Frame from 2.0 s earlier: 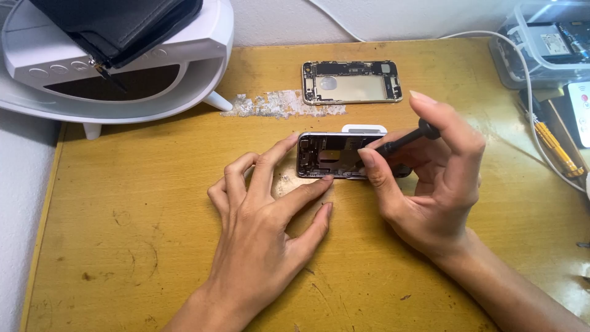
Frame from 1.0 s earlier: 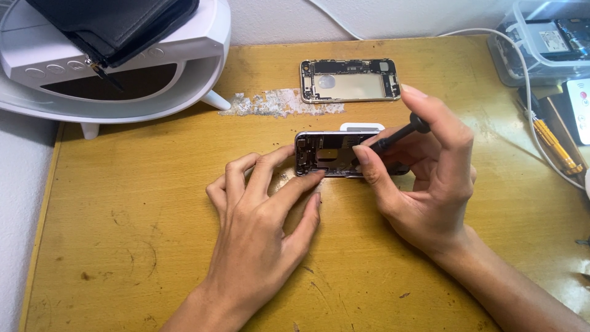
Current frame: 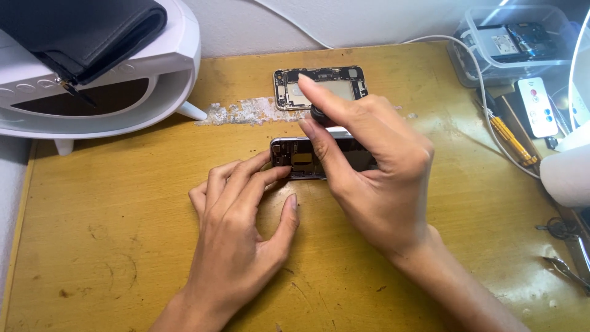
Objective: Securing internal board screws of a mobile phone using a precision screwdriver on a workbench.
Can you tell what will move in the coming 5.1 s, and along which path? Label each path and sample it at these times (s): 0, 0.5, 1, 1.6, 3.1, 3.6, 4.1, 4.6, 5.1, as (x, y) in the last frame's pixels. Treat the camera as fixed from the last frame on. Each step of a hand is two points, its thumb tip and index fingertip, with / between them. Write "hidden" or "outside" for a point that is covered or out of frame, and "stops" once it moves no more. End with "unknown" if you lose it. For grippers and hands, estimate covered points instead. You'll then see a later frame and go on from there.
black precision screwdriver: (319, 120) (330, 118) (337, 127) (331, 122) (339, 153) (337, 154) (341, 140) (330, 142) (325, 142)
left hand: (295, 204)/(290, 173) (293, 206)/(290, 172) (294, 206)/(289, 171) (296, 210)/(291, 173) (303, 212)/(295, 202) (302, 209)/(295, 202) (298, 208)/(279, 186) (291, 204)/(276, 182) (292, 205)/(283, 167)
right hand: (308, 119)/(309, 83) (330, 114)/(322, 76) (319, 115)/(331, 87) (310, 124)/(322, 77) (320, 160)/(356, 103) (320, 160)/(355, 103) (320, 148)/(365, 98) (312, 154)/(346, 102) (307, 154)/(339, 101)

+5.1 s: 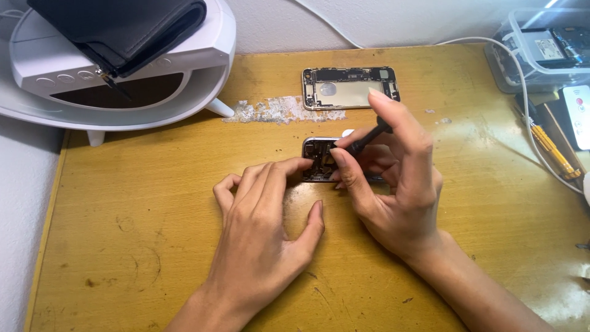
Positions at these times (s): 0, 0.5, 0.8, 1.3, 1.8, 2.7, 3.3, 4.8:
black precision screwdriver: (359, 145) (344, 124) (332, 121) (338, 120) (510, 115) (466, 82) (411, 110) (373, 139)
opened silver phone with circuit board: (357, 160) (357, 161) (356, 161) (357, 162) (369, 164) (289, 113) (349, 160) (363, 168)
small white plastic phone stand: (350, 134) (350, 134) (350, 134) (350, 134) (350, 134) (421, 130) (489, 120) (489, 120)
left hand: (319, 208)/(311, 169) (316, 212)/(310, 168) (318, 213)/(313, 168) (318, 214)/(313, 164) (328, 163)/(326, 138) (241, 136)/(230, 105) (317, 155)/(310, 134) (319, 168)/(312, 175)
right hand: (338, 156)/(378, 103) (319, 122)/(331, 90) (316, 119)/(317, 87) (312, 120)/(320, 90) outside/(584, 20) (398, 123)/(416, 106) (333, 198)/(356, 107) (347, 138)/(374, 76)

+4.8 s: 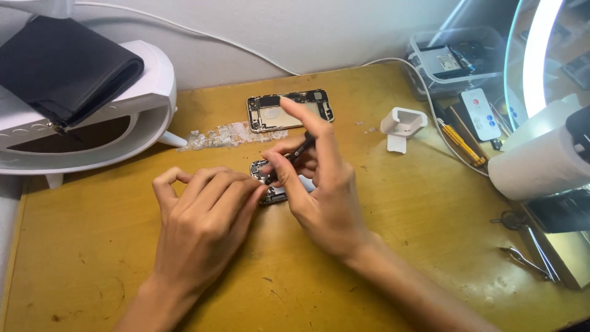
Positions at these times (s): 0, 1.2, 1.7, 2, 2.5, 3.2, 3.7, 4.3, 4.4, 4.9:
black precision screwdriver: (293, 156) (275, 164) (270, 166) (271, 167) (290, 158) (290, 159) (289, 161) (289, 161) (288, 162) (291, 168)
left hand: (259, 184)/(254, 191) (265, 210)/(247, 180) (257, 206)/(238, 190) (256, 205)/(238, 191) (250, 197)/(241, 198) (246, 194)/(244, 193) (247, 196)/(243, 194) (245, 194)/(243, 194) (246, 195)/(242, 193) (258, 203)/(250, 184)
right hand: (272, 157)/(285, 107) (262, 172)/(278, 128) (257, 175)/(273, 131) (258, 175)/(274, 133) (275, 160)/(302, 117) (274, 162)/(302, 121) (273, 164)/(299, 123) (274, 164)/(299, 122) (273, 164)/(298, 121) (274, 176)/(306, 131)

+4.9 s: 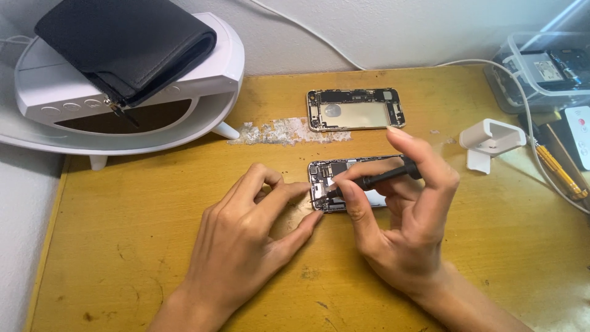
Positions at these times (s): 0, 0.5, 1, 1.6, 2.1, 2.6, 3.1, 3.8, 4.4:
black precision screwdriver: (371, 181) (364, 176) (351, 179) (332, 177) (332, 178) (334, 181) (360, 172) (342, 191) (363, 171)
left hand: (316, 214)/(310, 191) (320, 220)/(314, 190) (319, 216)/(317, 196) (318, 216)/(311, 201) (317, 214)/(314, 199) (315, 215)/(309, 204) (320, 220)/(314, 191) (314, 220)/(314, 187) (308, 207)/(302, 198)
right hand: (345, 188)/(397, 138) (342, 181)/(382, 137) (332, 190)/(358, 148) (320, 187)/(313, 152) (322, 192)/(311, 137) (314, 194)/(315, 150) (329, 182)/(380, 118) (311, 204)/(348, 174) (340, 173)/(386, 139)

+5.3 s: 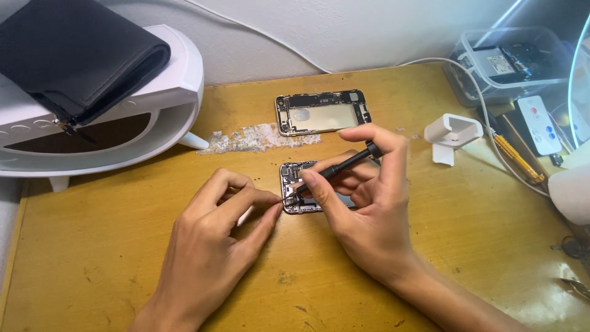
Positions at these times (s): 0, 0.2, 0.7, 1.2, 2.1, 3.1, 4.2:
black precision screwdriver: (334, 171) (332, 173) (333, 174) (329, 175) (328, 176) (329, 180) (305, 193)
left hand: (277, 210)/(277, 204) (276, 209)/(276, 203) (277, 211)/(271, 209) (277, 212)/(271, 209) (280, 212)/(272, 207) (294, 229)/(290, 196) (292, 223)/(288, 202)
right hand: (307, 180)/(345, 141) (307, 181)/(345, 143) (306, 182)/(346, 140) (301, 185)/(339, 142) (301, 185)/(339, 145) (304, 189)/(338, 141) (285, 197)/(288, 163)

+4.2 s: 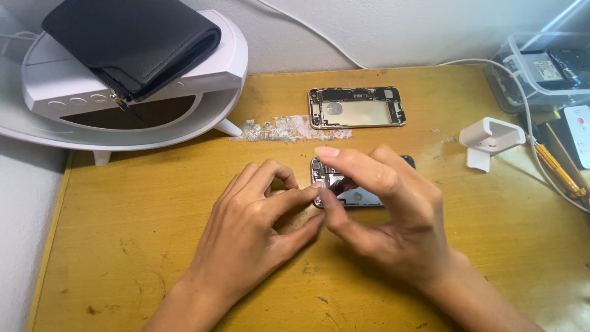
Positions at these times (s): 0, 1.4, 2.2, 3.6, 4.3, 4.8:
black precision screwdriver: (343, 184) (363, 177) (373, 168) (372, 175) (340, 182) (343, 180)
left hand: (323, 215)/(320, 194) (313, 206)/(304, 192) (311, 201)/(307, 198) (322, 217)/(318, 182) (320, 213)/(313, 201) (318, 212)/(316, 196)
right hand: (321, 188)/(330, 153) (336, 185)/(377, 146) (347, 171)/(392, 134) (345, 181)/(389, 136) (322, 192)/(330, 155) (321, 188)/(333, 140)

